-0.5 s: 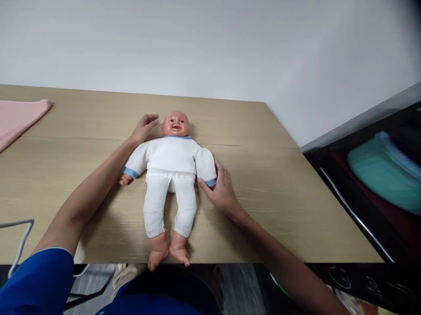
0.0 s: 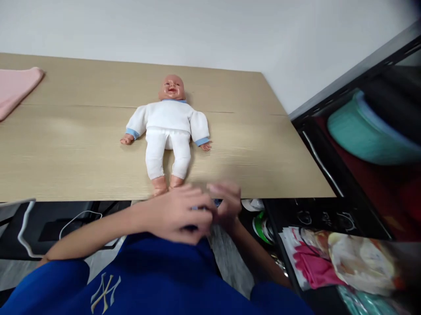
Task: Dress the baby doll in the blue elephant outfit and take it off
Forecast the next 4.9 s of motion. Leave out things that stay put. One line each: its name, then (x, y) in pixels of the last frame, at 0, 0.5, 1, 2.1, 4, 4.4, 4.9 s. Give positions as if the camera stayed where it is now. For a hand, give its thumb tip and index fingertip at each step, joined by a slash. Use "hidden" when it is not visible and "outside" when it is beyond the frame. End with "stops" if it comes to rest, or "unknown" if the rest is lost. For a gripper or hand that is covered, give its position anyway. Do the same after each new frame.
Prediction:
blue elephant overalls: hidden (199, 201) (197, 210) (210, 229) (172, 227) (164, 228) (161, 215)
left hand: (207, 228)/(203, 228) (184, 206)/(182, 198) (197, 246)/(189, 240) (198, 218)/(187, 198) (151, 211)/(146, 202) (138, 248)/(135, 226) (125, 240)/(147, 213)
right hand: (204, 196)/(209, 186) (217, 194)/(214, 193) (211, 195)/(212, 195) unknown

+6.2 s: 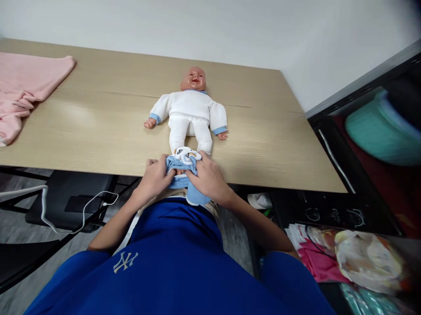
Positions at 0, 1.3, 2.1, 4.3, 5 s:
blue elephant overalls: (186, 173) (192, 144) (200, 148) (204, 134) (204, 151)
left hand: (173, 169)/(172, 164) (176, 147)/(173, 144) (203, 142)/(196, 136) (206, 131)/(201, 140) (202, 145)/(206, 140)
right hand: (185, 168)/(185, 163) (190, 149)/(197, 140) (212, 132)/(212, 132) (219, 142)/(209, 142) (207, 158)/(214, 156)

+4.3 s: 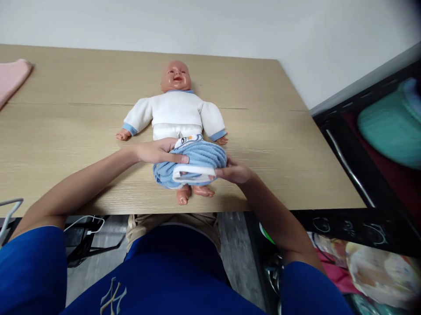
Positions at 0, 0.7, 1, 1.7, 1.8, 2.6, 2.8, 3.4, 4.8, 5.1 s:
blue elephant overalls: (191, 161) (194, 178) (196, 182) (191, 177) (191, 176) (190, 165) (188, 163) (180, 147) (176, 147) (176, 136)
left hand: (192, 163)/(188, 166) (191, 170)/(196, 162) (188, 177)/(193, 167) (191, 179)/(196, 162) (189, 177)/(194, 164) (190, 169)/(180, 157) (172, 171)/(165, 163) (158, 123)/(152, 126) (154, 124)/(152, 127) (156, 109)/(153, 115)
right hand: (210, 173)/(199, 167) (198, 188)/(207, 185) (208, 194)/(215, 191) (203, 184)/(212, 174) (204, 182)/(212, 171) (209, 160)/(209, 158) (205, 150)/(206, 149) (196, 123)/(198, 126) (196, 133)/(203, 134) (192, 113)/(196, 117)

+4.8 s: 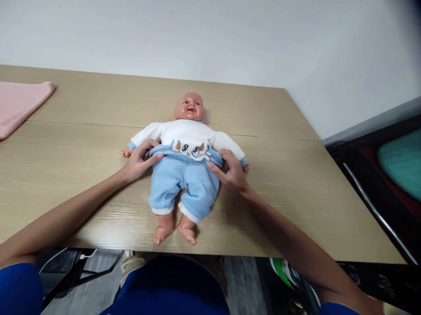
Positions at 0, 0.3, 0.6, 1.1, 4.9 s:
blue elephant overalls: (185, 175) (185, 164) (186, 168) (186, 162) (182, 162)
left hand: (164, 152)/(161, 152) (168, 139)/(163, 141) (165, 150)/(160, 151) (162, 136)/(159, 139) (152, 131)/(156, 133)
right hand: (206, 162)/(213, 163) (204, 144)/(207, 145) (211, 153)/(212, 158) (216, 146)/(217, 150) unknown

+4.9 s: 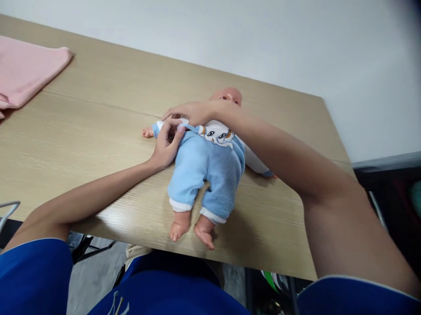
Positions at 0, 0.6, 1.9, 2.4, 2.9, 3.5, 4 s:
left hand: (184, 126)/(184, 128) (180, 137)/(178, 132) (191, 109)/(185, 113) unknown

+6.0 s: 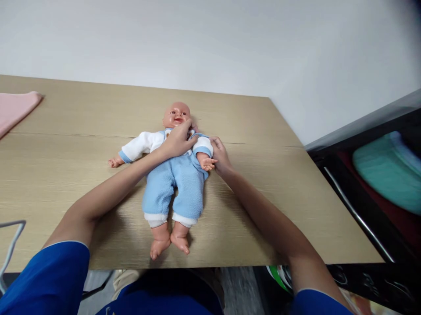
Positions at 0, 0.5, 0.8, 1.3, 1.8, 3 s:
left hand: (197, 135)/(196, 133) (188, 136)/(189, 130) (185, 135)/(190, 128) (191, 134)/(192, 130) (201, 154)/(195, 152) (206, 155)/(209, 136)
right hand: (206, 135)/(204, 143) (202, 132)/(200, 134) (214, 158)/(214, 148) (230, 149)/(235, 144) (203, 166)/(202, 165) (215, 157)/(228, 138)

